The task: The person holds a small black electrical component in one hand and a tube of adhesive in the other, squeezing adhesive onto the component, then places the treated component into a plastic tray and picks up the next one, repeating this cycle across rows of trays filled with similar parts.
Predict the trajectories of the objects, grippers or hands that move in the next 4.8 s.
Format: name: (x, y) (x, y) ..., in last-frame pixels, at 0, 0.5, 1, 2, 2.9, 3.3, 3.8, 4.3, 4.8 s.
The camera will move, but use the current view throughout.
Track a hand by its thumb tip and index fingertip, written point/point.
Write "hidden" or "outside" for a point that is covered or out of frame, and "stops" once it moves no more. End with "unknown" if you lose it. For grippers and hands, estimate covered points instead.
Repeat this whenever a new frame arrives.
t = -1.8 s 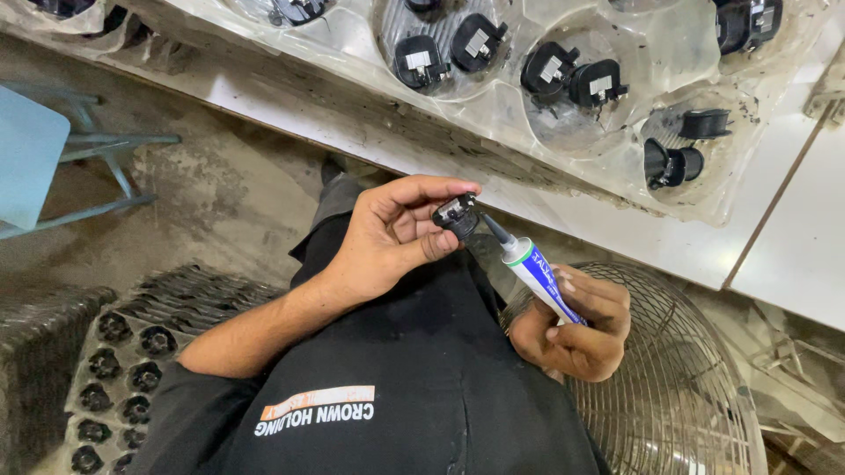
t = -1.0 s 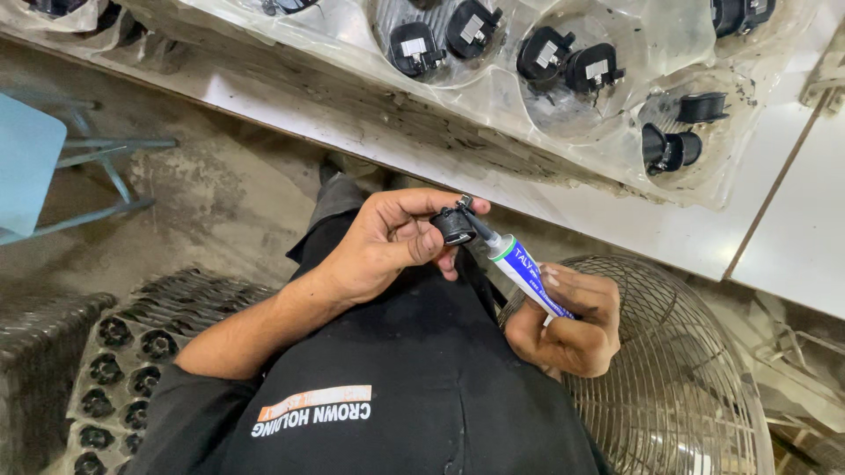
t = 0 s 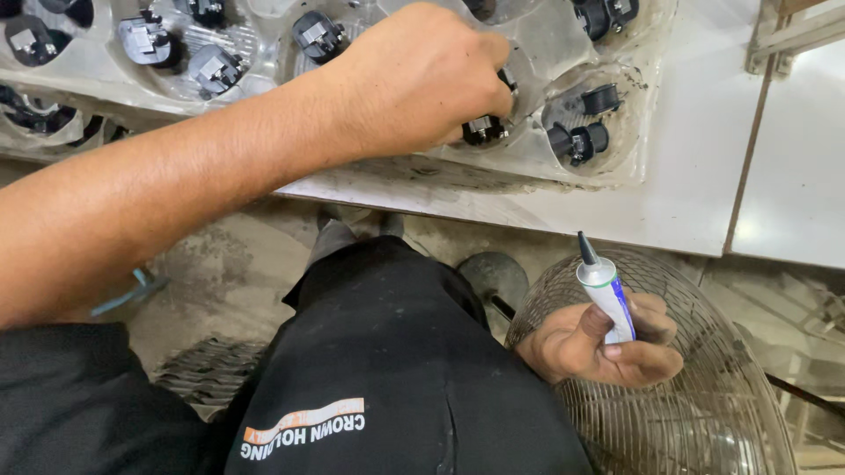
blue and white adhesive tube: (607, 298) (620, 296) (626, 305) (539, 278) (525, 288) (508, 277) (474, 256) (458, 242) (461, 247)
small black electrical component: (599, 100) (599, 100) (554, 143) (451, 238) (436, 226) (420, 213) (396, 198) (377, 186) (378, 199)
left hand: (458, 117)/(479, 109) (490, 118)/(538, 121) (614, 91)/(617, 97) (457, 256)/(462, 213) (439, 246)/(435, 197) (414, 233)/(417, 180) (389, 218)/(393, 163) (372, 206)/(368, 147) (371, 218)/(370, 163)
right hand: (607, 307)/(626, 345) (621, 308)/(634, 341) (632, 314)/(639, 349) (539, 284)/(578, 303) (534, 281)/(568, 318) (515, 279)/(538, 313) (495, 249)/(509, 288) (475, 243)/(495, 277) (474, 241)/(497, 280)

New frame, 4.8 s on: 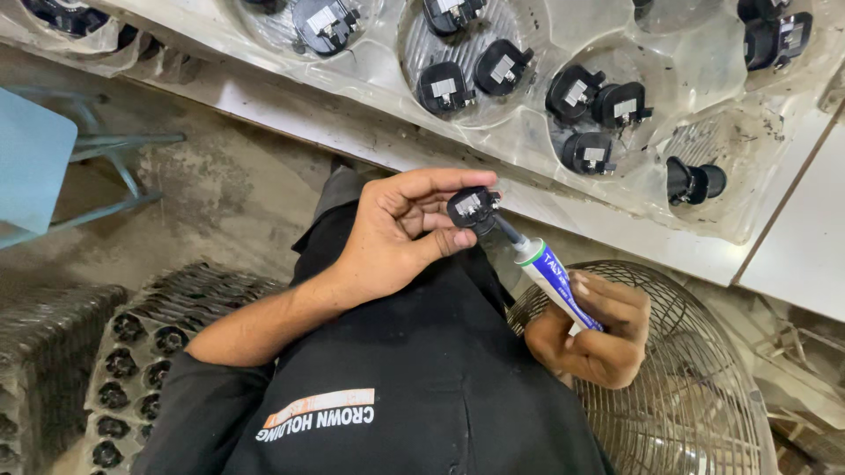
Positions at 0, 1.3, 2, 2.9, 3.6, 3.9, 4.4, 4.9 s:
blue and white adhesive tube: (552, 280) (561, 283) (733, 346) (754, 335) (710, 329) (659, 320) (630, 311) (620, 312)
small black electrical component: (473, 210) (479, 224) (754, 155) hidden (722, 132) stops
small black electrical component: (677, 179) (677, 179) (677, 179) hidden (635, 242) (596, 230) (572, 231) (558, 227)
left hand: (468, 234)/(482, 175) (472, 242)/(501, 197) (788, 106)/(786, 112) (702, 166)/(763, 131) (663, 288)/(720, 216) (592, 252)/(637, 207) (548, 244)/(612, 203) (537, 243)/(592, 202)
right hand: (571, 280)/(585, 324) (539, 312)/(589, 337) (733, 358)/(724, 394) (762, 346)/(749, 384) (732, 334)/(747, 372) (699, 317)/(703, 366) (649, 317)/(658, 356) (642, 320)/(645, 365)

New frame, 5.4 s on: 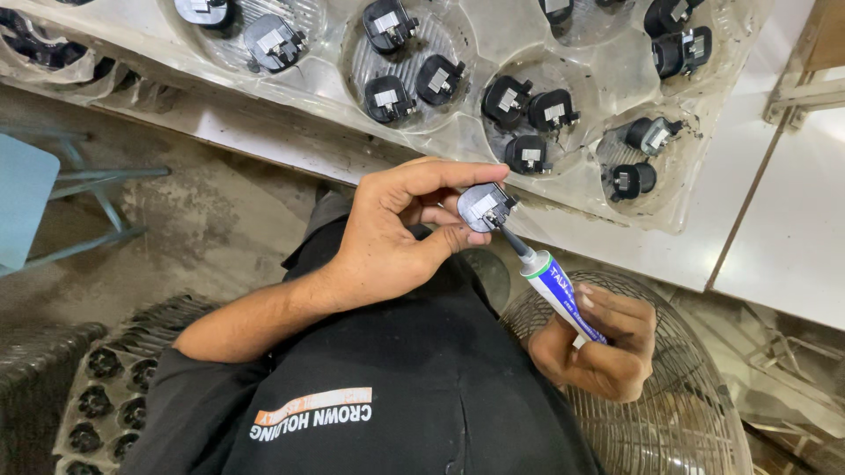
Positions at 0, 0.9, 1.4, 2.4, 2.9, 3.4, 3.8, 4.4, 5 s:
blue and white adhesive tube: (557, 292) (562, 283) (555, 285) (715, 333) (723, 330) (736, 344) (658, 300) (564, 286) (546, 282)
small black electrical component: (485, 207) (497, 230) (487, 225) hidden hidden hidden (611, 166) stops
small black electrical component: (634, 181) (634, 181) (634, 181) (634, 181) (634, 181) (591, 197) (546, 214) (475, 210) (474, 208)
left hand: (473, 227)/(501, 174) (483, 242)/(515, 207) (466, 234)/(505, 209) (623, 184)/(639, 139) (612, 181)/(636, 136) (739, 212)/(789, 196) (578, 220)/(606, 193) (479, 226)/(485, 178) (464, 227)/(483, 178)
right hand: (577, 296)/(584, 340) (581, 289)/(590, 333) (574, 296)/(585, 334) (722, 346)/(716, 384) (726, 344)/(722, 379) (742, 359)/(728, 389) (667, 307)/(681, 342) (589, 284)/(607, 327) (567, 282)/(578, 324)

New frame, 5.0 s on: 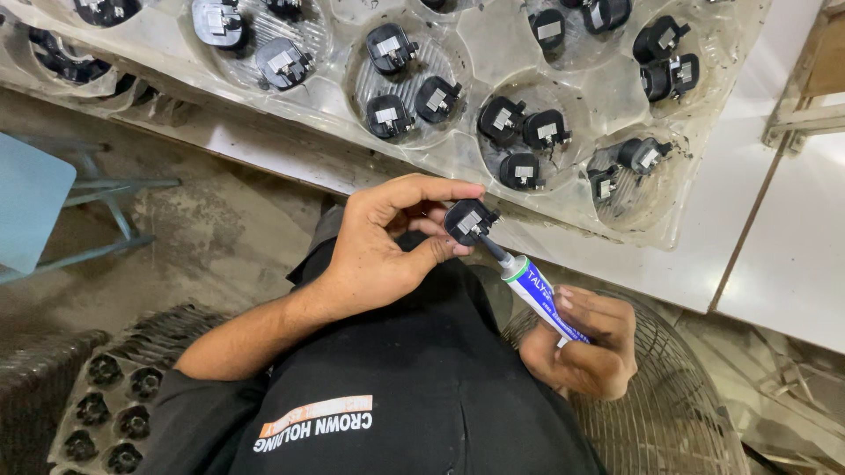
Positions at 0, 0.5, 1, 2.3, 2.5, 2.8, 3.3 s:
blue and white adhesive tube: (537, 294) (538, 290) (537, 286) (569, 294) (709, 352) (750, 371) (710, 340)
small black electrical component: (469, 220) (467, 214) (465, 222) (478, 239) (557, 221) (661, 219) hidden
left hand: (457, 238)/(475, 191) (457, 233)/(471, 181) (460, 244)/(469, 192) (473, 257)/(493, 208) (534, 244)/(561, 194) (649, 199)/(666, 186) (673, 211)/(674, 206)
right hand: (557, 294)/(568, 336) (535, 304)/(570, 336) (551, 288)/(571, 327) (573, 337)/(607, 341) (713, 364)/(711, 396) (751, 380)/(732, 415) (713, 353)/(709, 392)

